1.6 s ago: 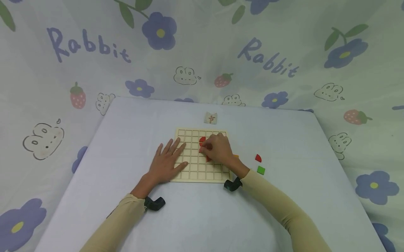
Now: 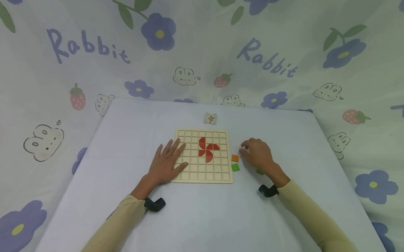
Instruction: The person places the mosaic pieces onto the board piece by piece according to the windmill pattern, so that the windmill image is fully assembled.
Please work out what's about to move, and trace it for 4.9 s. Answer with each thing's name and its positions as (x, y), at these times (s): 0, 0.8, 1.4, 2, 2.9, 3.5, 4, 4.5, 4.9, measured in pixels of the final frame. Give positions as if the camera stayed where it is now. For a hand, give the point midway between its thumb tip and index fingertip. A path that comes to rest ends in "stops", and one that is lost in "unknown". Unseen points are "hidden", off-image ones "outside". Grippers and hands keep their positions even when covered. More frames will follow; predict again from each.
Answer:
red quarter-circle tile: hidden (258, 157) (239, 152) (235, 152) (203, 141) (193, 151) stops
right hand: (238, 150) (252, 159) (245, 156) (234, 154) (198, 145) (187, 152) (189, 154) (190, 152) (211, 152)

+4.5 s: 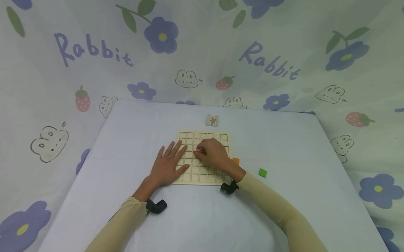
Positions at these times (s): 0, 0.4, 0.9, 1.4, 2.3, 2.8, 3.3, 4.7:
green square tile: (237, 170) (237, 170) (237, 170) (237, 171) (227, 168) (202, 164) stops
right hand: (192, 154) (213, 154) (230, 163) (233, 177) (224, 172) (199, 168) (198, 166) (227, 160)

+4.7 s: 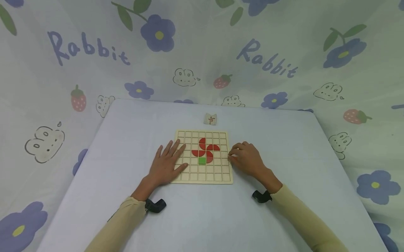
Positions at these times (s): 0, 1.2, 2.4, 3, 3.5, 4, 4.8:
orange square tile: hidden (229, 158) (201, 168) stops
green square tile: (261, 171) (261, 171) (261, 171) (261, 171) hidden hidden (253, 168)
right hand: (226, 158) (226, 161) (198, 174) (201, 174) (229, 166) (251, 170) (250, 172)

